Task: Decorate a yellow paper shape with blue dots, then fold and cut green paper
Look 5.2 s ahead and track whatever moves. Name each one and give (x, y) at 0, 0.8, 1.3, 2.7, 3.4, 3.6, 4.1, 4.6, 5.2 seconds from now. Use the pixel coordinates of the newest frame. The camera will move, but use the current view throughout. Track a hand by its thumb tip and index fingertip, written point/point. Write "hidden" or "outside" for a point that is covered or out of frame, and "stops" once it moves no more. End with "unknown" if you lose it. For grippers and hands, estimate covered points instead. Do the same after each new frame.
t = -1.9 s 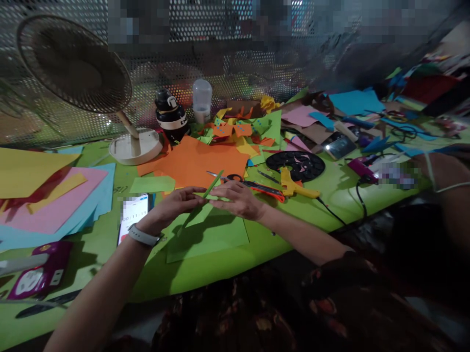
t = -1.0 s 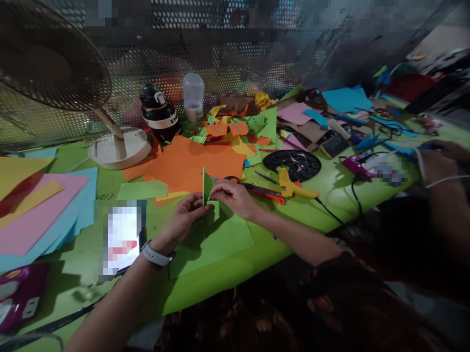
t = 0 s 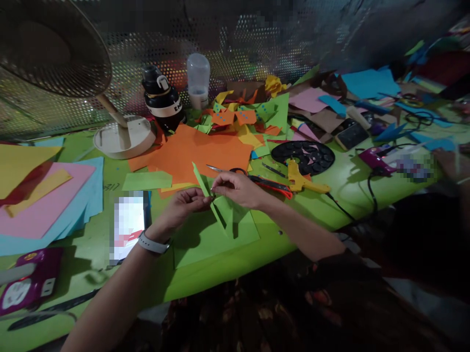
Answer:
folded green paper butterfly: (213, 199) (212, 198) (215, 199) (220, 188) stops
left hand: (210, 200)/(207, 201) (209, 195)/(209, 197) (215, 199)/(215, 198) (220, 193)/(221, 189) (218, 187)/(219, 183) (217, 188)/(218, 183) (215, 190)/(216, 189) (219, 192)/(219, 192) (218, 191)/(217, 195)
right hand: (212, 190)/(213, 190) (211, 192)/(211, 195) (212, 187)/(212, 189) (218, 177)/(216, 171) (221, 180)/(214, 182) (215, 182)/(214, 182) (214, 183)/(217, 185) (215, 182)/(219, 184) (216, 182)/(219, 176)

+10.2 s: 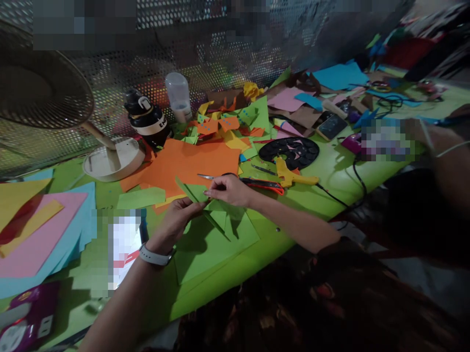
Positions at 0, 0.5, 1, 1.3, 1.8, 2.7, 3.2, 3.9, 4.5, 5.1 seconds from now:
folded green paper butterfly: (208, 203) (208, 203) (207, 204) (207, 204) (204, 207) (199, 200) (197, 199) (195, 198) (196, 200) (199, 199)
right hand: (201, 195)/(211, 196) (207, 198)/(212, 197) (211, 196)/(212, 200) (214, 179)/(214, 187) (205, 207)/(215, 204) (203, 203)/(214, 201) (203, 201)/(208, 198) (208, 201)/(200, 201) (208, 203)/(202, 203) (207, 195)/(210, 195)

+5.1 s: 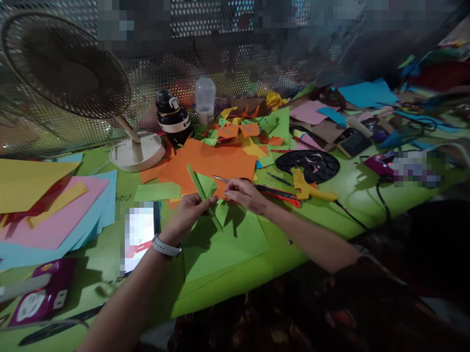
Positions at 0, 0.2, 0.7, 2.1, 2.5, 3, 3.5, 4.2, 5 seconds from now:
folded green paper butterfly: (214, 199) (214, 200) (213, 199) (216, 205) (216, 206) (221, 207) (218, 202) (216, 222) (209, 203)
left hand: (218, 201)/(207, 209) (219, 202)/(209, 210) (218, 202)/(214, 207) (216, 207)/(219, 209) (216, 209)/(218, 211) (221, 210)/(219, 215) (215, 206)/(218, 206) (209, 230)/(215, 226) (176, 181)/(191, 185)
right hand: (224, 196)/(226, 197) (218, 201)/(228, 205) (219, 199)/(227, 206) (222, 207)/(224, 211) (225, 205)/(232, 208) (218, 202)/(230, 205) (220, 197)/(229, 202) (218, 222)/(223, 225) (214, 206)/(220, 204)

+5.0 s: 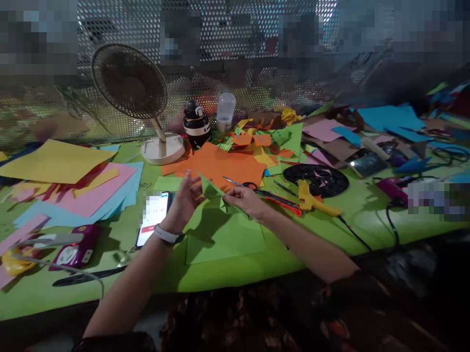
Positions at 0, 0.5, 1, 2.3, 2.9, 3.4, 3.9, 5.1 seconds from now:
folded green paper butterfly: (217, 197) (219, 194) (203, 192) (215, 193) stops
left hand: (192, 173)/(204, 179) (222, 192)/(221, 199) (207, 187)/(210, 192) (216, 195)/(218, 195) (219, 195)/(221, 197) (224, 201)/(224, 198) (224, 201)/(225, 198) (217, 197)/(218, 195)
right hand: (221, 199)/(227, 199) (219, 201)/(223, 199) (226, 211)/(221, 206) (220, 198)/(224, 205) (222, 197)/(228, 203) (224, 197)/(230, 201) (224, 198)/(229, 202) (224, 194)/(228, 197)

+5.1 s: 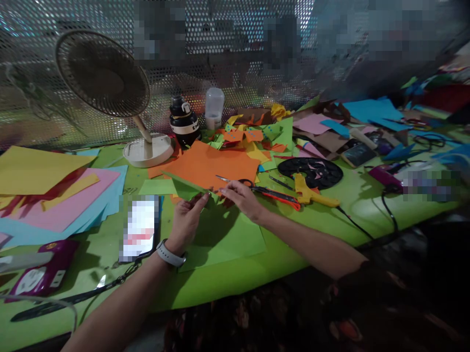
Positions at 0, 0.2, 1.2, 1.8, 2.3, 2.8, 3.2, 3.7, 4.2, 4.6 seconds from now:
folded green paper butterfly: (204, 194) (205, 194) (206, 195) (212, 200) (223, 184) (222, 185) (209, 178) (193, 184) (208, 201) (207, 189)
left hand: (210, 197)/(211, 195) (212, 197)/(213, 196) (212, 197)/(213, 196) (219, 209)/(217, 192) (220, 204)/(216, 187) (204, 193)/(200, 180) (196, 187)/(205, 184) (191, 186)/(191, 189) (207, 201)/(207, 204) (209, 197)/(210, 199)
right hand: (217, 193)/(222, 196) (211, 199)/(221, 208) (212, 204)/(216, 210) (213, 199)/(227, 207) (219, 189)/(227, 200) (229, 183)/(230, 197) (223, 185)/(219, 195) (223, 198)/(215, 185) (217, 216)/(208, 214) (215, 206)/(215, 210)

